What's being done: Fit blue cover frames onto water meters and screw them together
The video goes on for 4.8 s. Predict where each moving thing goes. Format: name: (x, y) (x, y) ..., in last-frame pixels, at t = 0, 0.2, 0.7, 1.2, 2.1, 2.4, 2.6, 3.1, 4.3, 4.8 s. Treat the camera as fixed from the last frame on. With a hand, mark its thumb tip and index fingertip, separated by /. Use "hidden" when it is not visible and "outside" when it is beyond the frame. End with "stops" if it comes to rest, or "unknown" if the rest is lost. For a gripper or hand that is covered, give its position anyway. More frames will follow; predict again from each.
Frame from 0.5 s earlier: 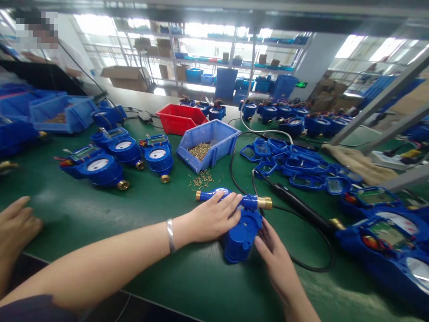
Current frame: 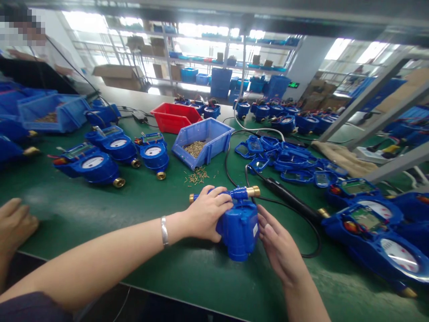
blue water meter with cover fitted: (236, 224) (234, 214) (220, 229) (220, 227) (231, 224) (230, 228) (228, 231) (229, 234) (224, 232) (225, 230)
left hand: (220, 235)/(235, 207) (229, 232)/(232, 202) (216, 227)/(223, 218) (202, 223)/(205, 214) (212, 263)/(230, 221) (222, 272)/(230, 225) (222, 275)/(228, 227) (217, 272)/(231, 236) (228, 270)/(224, 235) (222, 268)/(223, 234)
right hand: (264, 220)/(256, 205) (274, 219)/(260, 197) (223, 224)/(236, 188) (219, 221)/(232, 185) (235, 212)/(254, 190) (235, 212)/(251, 192) (240, 212)/(249, 193) (223, 280)/(230, 240) (208, 263)/(229, 237) unknown

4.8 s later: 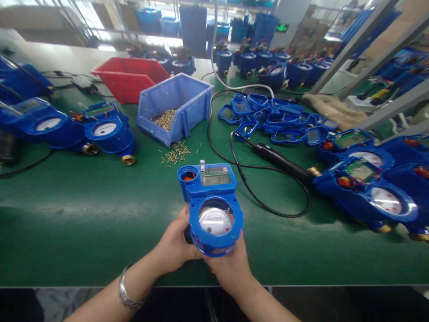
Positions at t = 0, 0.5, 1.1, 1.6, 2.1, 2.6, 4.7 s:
blue water meter with cover fitted: (213, 211) (215, 211) (212, 221) (226, 222) (242, 241) (232, 231) hidden
blue water meter with exposed circuit board: (369, 191) (369, 191) (369, 191) (369, 191) (369, 191) (369, 191) (401, 234)
left hand: (213, 253)/(212, 214) (214, 250)/(210, 219) (202, 200)/(208, 189) (223, 216)/(214, 187) (253, 280)/(225, 203) (238, 261)/(211, 195) (182, 185)/(165, 167)

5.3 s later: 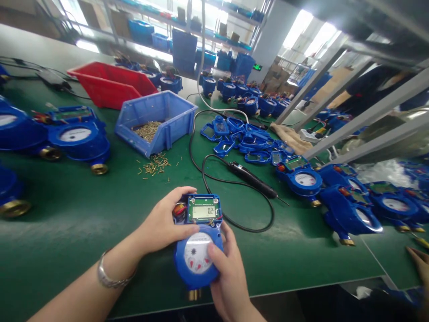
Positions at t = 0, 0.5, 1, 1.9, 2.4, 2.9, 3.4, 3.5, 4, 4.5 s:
blue water meter with exposed circuit board: (198, 240) (191, 239) (189, 236) (187, 239) (196, 241) (196, 240) (197, 239) (197, 240) (196, 240) (193, 239)
left hand: (200, 226)/(196, 192) (195, 225)/(191, 193) (195, 224)/(193, 195) (193, 222)/(190, 193) (197, 225)/(190, 201) stops
right hand: (211, 242)/(219, 219) (209, 217)/(203, 194) (209, 219)/(200, 197) (193, 210)/(199, 193) (216, 213)/(216, 196) (210, 208)/(211, 196) (210, 213)/(211, 194) (211, 215)/(211, 193) (209, 211)/(209, 194) (203, 208)/(205, 198)

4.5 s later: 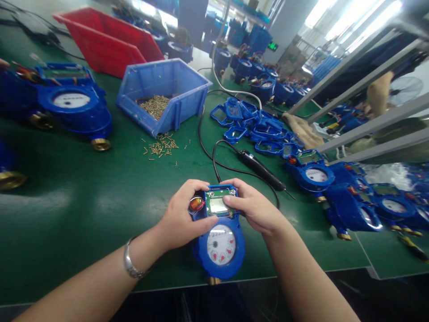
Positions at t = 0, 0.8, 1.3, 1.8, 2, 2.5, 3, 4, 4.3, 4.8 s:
right hand: (221, 198)/(220, 186) (215, 200)/(220, 189) (208, 199)/(218, 189) (258, 182)/(253, 183) (233, 206)/(231, 184) (229, 204)/(226, 183) (230, 206)/(227, 181) (229, 200)/(224, 181) (229, 205)/(226, 182) (225, 198)/(226, 186)

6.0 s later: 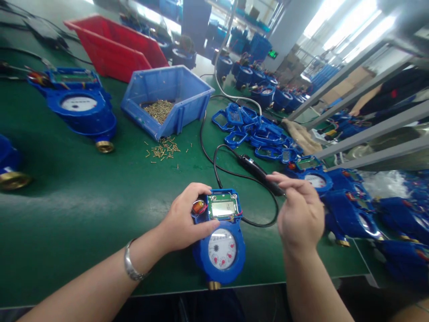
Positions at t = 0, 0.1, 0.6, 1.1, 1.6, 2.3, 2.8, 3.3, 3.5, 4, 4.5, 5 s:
blue cover frame with clear window: hidden hidden hidden (287, 157) (297, 217) (293, 291) (302, 288) (307, 279) (316, 287) (296, 276) (304, 278) (292, 262)
left hand: (215, 219)/(210, 194) (215, 219)/(211, 195) (214, 223)/(212, 191) (214, 218)/(210, 187) (209, 204)/(202, 177) (296, 237)/(296, 236) outside/(298, 255) outside outside outside/(306, 272) outside (286, 321)/(299, 292)
right hand: (281, 186)/(276, 185) (254, 210)/(249, 198) (294, 152)/(292, 149) (276, 159)/(280, 161) (307, 214)/(297, 215) (335, 284)/(267, 245) (327, 280)/(290, 258) (339, 284)/(296, 253) (335, 282)/(295, 254) (328, 289)/(308, 260) (327, 281)/(290, 251) (317, 275)/(288, 243)

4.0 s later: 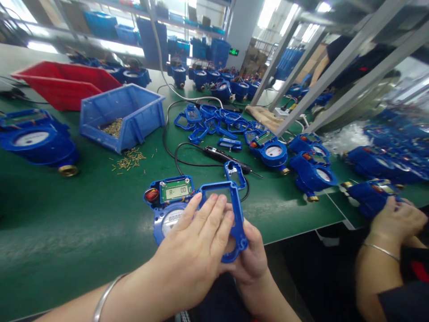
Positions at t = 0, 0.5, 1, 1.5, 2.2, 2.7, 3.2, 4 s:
blue water meter with exposed circuit board: (172, 210) (172, 210) (172, 210) (172, 210) (175, 214) (178, 214) stops
blue cover frame with clear window: (224, 220) (219, 216) (220, 211) (192, 243) (192, 170) (193, 172) (188, 173) (188, 174)
left hand: (234, 260)/(233, 216) (203, 263)/(218, 265) (213, 254)/(226, 232) (167, 273)/(176, 270) (141, 193)/(149, 190) (151, 199)/(157, 203) (156, 198)/(156, 207) (154, 197)/(149, 196)
right hand: (241, 220)/(226, 204) (240, 214)/(218, 203) (235, 213)/(219, 198) (208, 288)/(229, 197) (188, 191)/(196, 165) (187, 191)/(194, 168) (183, 196)/(190, 169) (182, 197)/(190, 169)

